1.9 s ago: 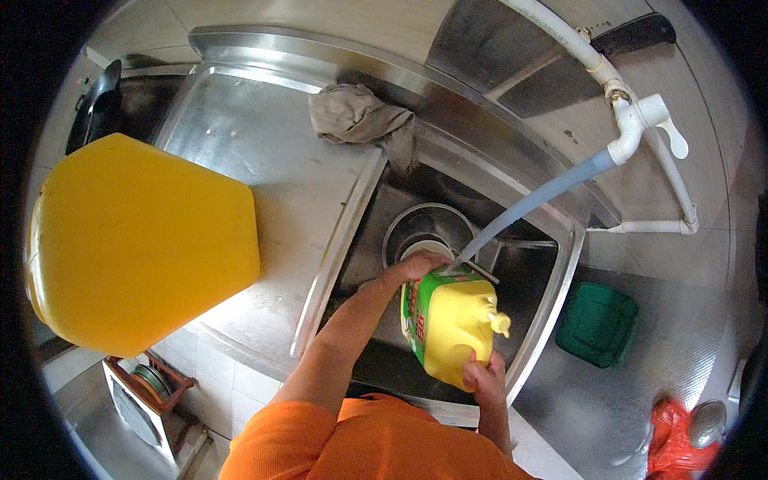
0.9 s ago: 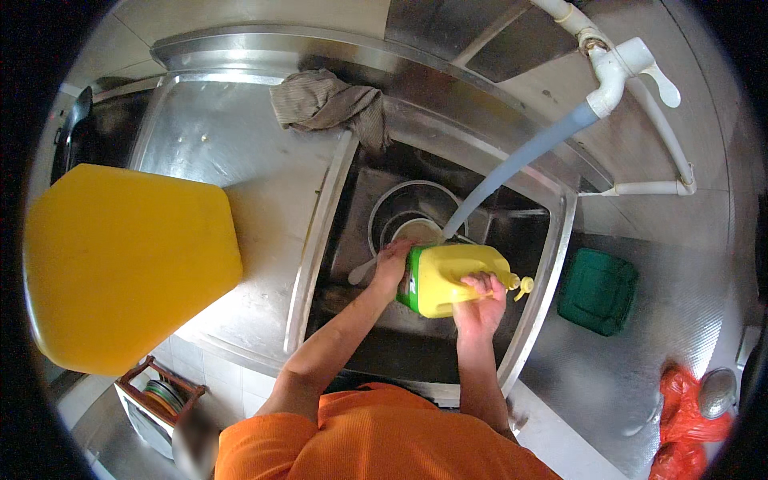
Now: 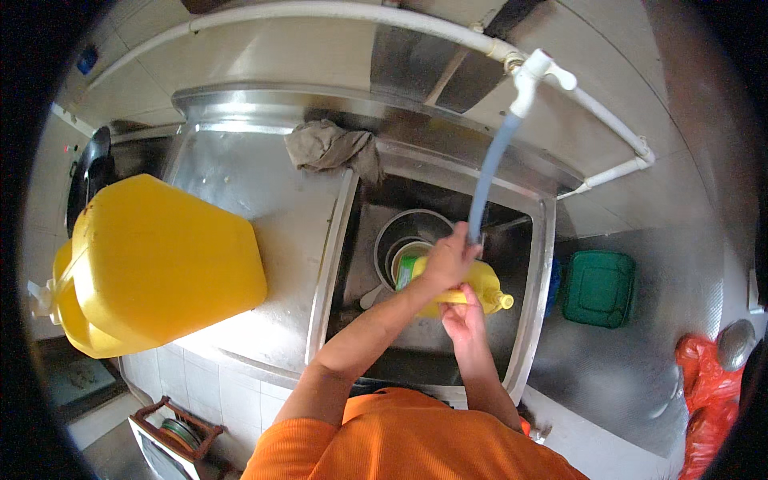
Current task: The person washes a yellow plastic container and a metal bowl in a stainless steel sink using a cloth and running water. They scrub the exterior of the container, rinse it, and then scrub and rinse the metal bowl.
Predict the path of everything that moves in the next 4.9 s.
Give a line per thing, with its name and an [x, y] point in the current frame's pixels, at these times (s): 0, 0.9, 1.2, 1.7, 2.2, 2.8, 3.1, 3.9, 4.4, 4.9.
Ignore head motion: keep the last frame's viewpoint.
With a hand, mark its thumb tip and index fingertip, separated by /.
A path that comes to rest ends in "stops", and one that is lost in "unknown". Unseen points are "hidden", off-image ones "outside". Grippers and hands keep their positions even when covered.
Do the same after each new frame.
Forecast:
small yellow pump bottle with green label: [458, 288] [549, 436] [532, 391] [512, 391] [462, 456] [438, 425] [428, 406] [440, 433] outside outside
white plastic tap handle: [556, 73] [565, 85] [515, 59] [534, 64] stops
left hand: [476, 250]/[467, 238] [527, 96]/[515, 70] [489, 43]/[485, 35] [359, 306]/[357, 306] [352, 333]/[350, 327] [355, 324]/[353, 314] [343, 316]/[340, 304] [366, 362]/[362, 332] [356, 341]/[348, 334] [352, 342]/[346, 340]
right hand: [467, 285]/[460, 279] [465, 371]/[466, 362] [470, 361]/[466, 348] [457, 370]/[467, 356] [420, 409]/[441, 391] [398, 415]/[420, 396] [389, 422]/[413, 402] [393, 433]/[423, 407] [429, 459]/[435, 440] outside

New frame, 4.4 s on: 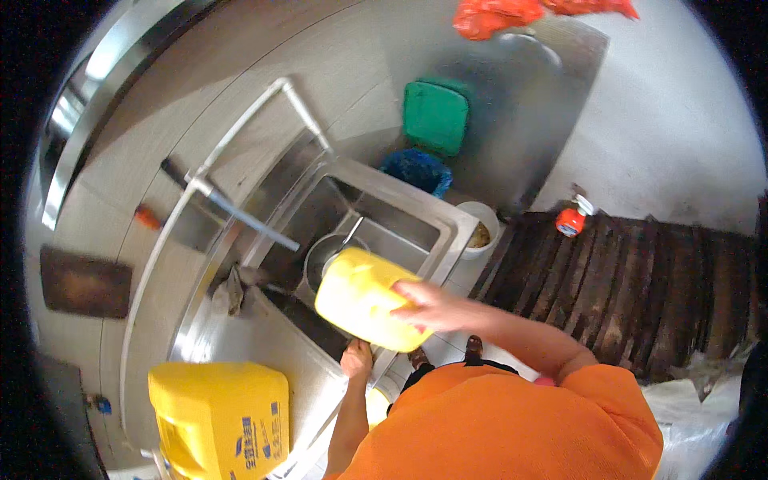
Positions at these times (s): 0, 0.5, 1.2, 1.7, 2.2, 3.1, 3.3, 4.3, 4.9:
small yellow pump bottle with green label: [370, 299] [477, 256] [552, 303] [554, 308] [553, 309] [492, 333] [492, 333] hidden hidden
large yellow jug with blue spout: [222, 420] [222, 420] [222, 420] [222, 420] [222, 420] [218, 409] [216, 387] [345, 260] [348, 243]
left hand: [363, 341]/[361, 345] [360, 343]/[361, 348] [359, 366]/[360, 366] [351, 332]/[351, 327] [335, 325]/[330, 329] [158, 401]/[154, 400] [176, 369]/[170, 371] [359, 211]/[349, 212] [402, 215]/[401, 209]
right hand: [388, 317]/[388, 306] [526, 293]/[526, 279] [562, 318]/[554, 319] [566, 313]/[562, 309] [565, 309]/[564, 300] [518, 296]/[516, 294] [454, 280]/[449, 274] [394, 191]/[388, 190] [364, 197]/[373, 201]

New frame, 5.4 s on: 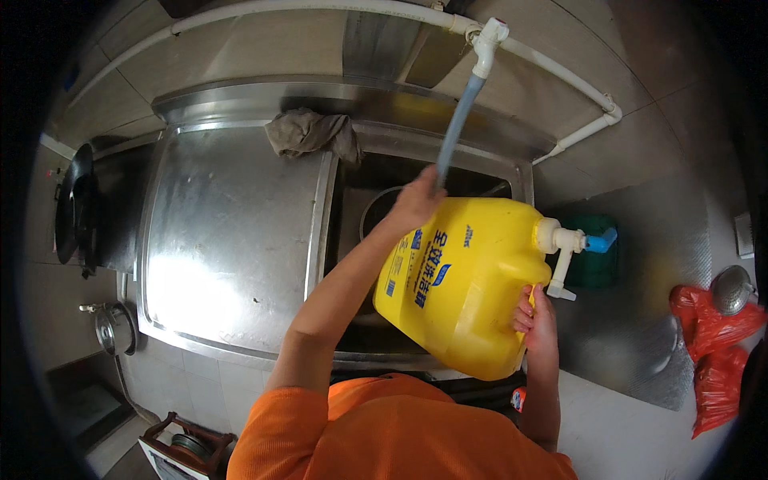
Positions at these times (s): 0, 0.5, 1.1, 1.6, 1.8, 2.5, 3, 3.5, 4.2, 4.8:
large yellow jug with blue spout: [463, 282] [464, 281] [462, 282] [440, 277] [438, 277] [457, 284] [480, 284] [480, 293] [473, 291] [465, 286]
brown loofah scrubber: [356, 304] [356, 303] [369, 227] [567, 55] [580, 67] [377, 252] [411, 254] [455, 198] [441, 249] [439, 288]
white plastic tap handle: [496, 31] [496, 31] [496, 31] [506, 28] [511, 27] [517, 39] stops
left hand: [439, 194]/[435, 168] [365, 305]/[366, 291] [365, 222]/[357, 211] [529, 39]/[506, 20] [555, 44]/[542, 25] [376, 226]/[364, 218] [414, 235]/[408, 231] [460, 210]/[451, 187] [443, 247]/[439, 228] [468, 298]/[475, 282]
right hand: [540, 285]/[527, 294] [545, 288]/[537, 296] [544, 286]/[534, 294] [527, 290]/[514, 297] [524, 289]/[513, 296] [538, 289]/[528, 289] [525, 284]/[512, 290] [520, 294]/[511, 304] [511, 292]/[499, 300] [507, 291]/[500, 286]

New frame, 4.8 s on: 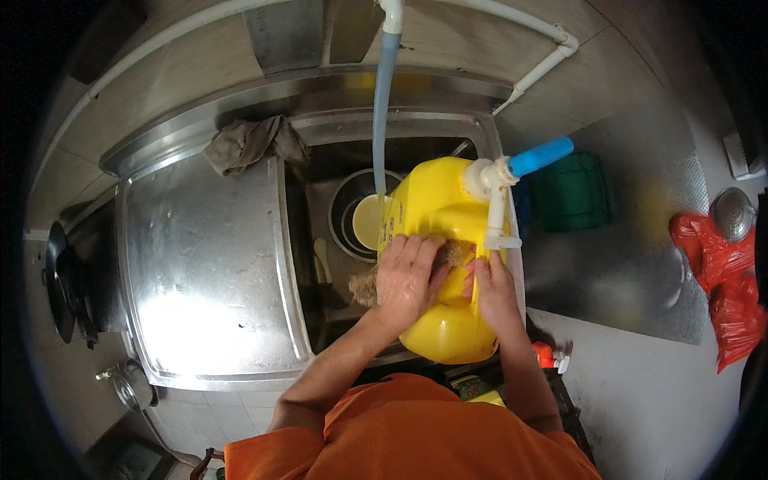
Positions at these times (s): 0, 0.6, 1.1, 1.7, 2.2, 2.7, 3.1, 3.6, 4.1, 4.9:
large yellow jug with blue spout: [444, 258] [443, 262] [443, 258] [444, 254] [445, 259] [445, 262] [442, 252] [407, 276] [388, 257] [437, 227]
brown loofah scrubber: [402, 274] [375, 298] [407, 280] [398, 323] [421, 278] [401, 188] [358, 228] [306, 283] [301, 284] [380, 240]
left hand: [442, 274]/[445, 255] [395, 289]/[395, 277] [447, 277]/[449, 261] [449, 360]/[468, 351] [426, 274]/[425, 260] [428, 190]/[423, 174] [352, 196]/[348, 192] [304, 234]/[310, 227] [309, 258]/[315, 248] [381, 218]/[379, 207]
right hand: [485, 256]/[478, 252] [483, 263]/[481, 258] [489, 255]/[487, 248] [483, 242]/[477, 232] [482, 260]/[481, 258] [463, 267]/[473, 252] [467, 259]/[478, 254] [403, 290]/[418, 270] [381, 290]/[381, 283] [489, 213]/[495, 200]

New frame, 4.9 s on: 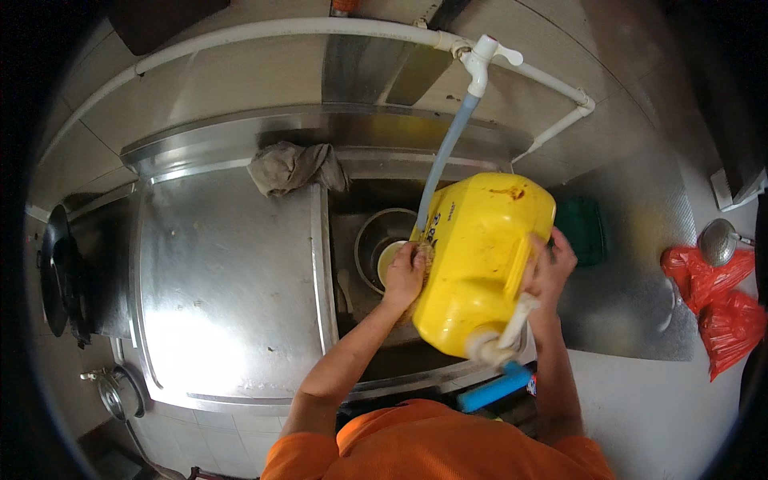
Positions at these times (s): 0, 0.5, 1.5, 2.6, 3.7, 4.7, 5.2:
large yellow jug with blue spout: [480, 264] [482, 292] [496, 284] [500, 288] [493, 286] [494, 288] [486, 290]
brown loofah scrubber: [416, 274] [408, 270] [430, 292] [505, 206] [463, 296] [462, 312] [453, 295]
left hand: [419, 253]/[416, 243] [403, 238]/[403, 238] [433, 267]/[431, 254] [518, 208]/[517, 194] [498, 302]/[511, 289] [466, 303]/[467, 293] [478, 296]/[479, 285]
right hand: [524, 253]/[530, 243] [527, 283]/[523, 272] [528, 279]/[516, 274] [508, 277]/[498, 280] [532, 264]/[522, 274] [526, 264]/[512, 276] [518, 269]/[506, 281]

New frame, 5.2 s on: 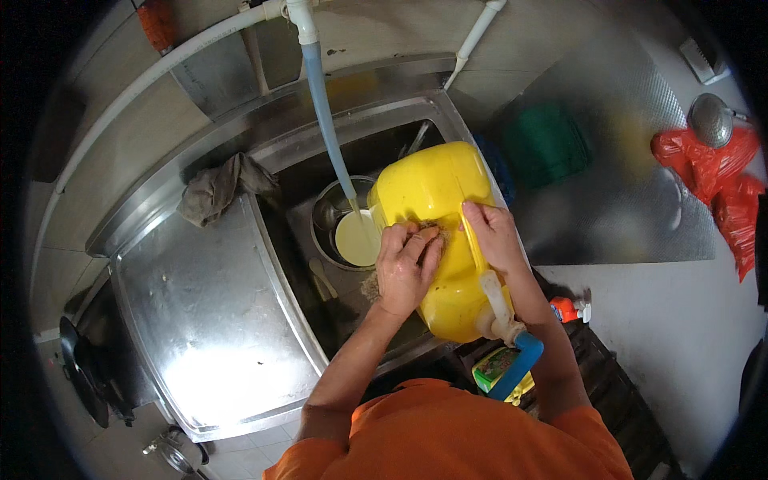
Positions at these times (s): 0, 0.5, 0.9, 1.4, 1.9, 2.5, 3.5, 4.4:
brown loofah scrubber: [402, 258] [379, 230] [403, 234] [421, 278] [399, 312] [415, 285] [402, 268] [371, 200]
left hand: [431, 250]/[428, 238] [356, 201]/[367, 201] [405, 220]/[397, 201] [442, 293]/[449, 282] [448, 325]/[464, 305] [442, 287]/[447, 275] [463, 242]/[464, 225] [370, 175]/[373, 176]
right hand: [468, 206]/[463, 222] [491, 193]/[482, 220] [492, 191]/[481, 218] [481, 195]/[472, 220] [484, 176]/[472, 204] [486, 183]/[472, 214] [489, 195]/[480, 223] [464, 225]/[469, 227]

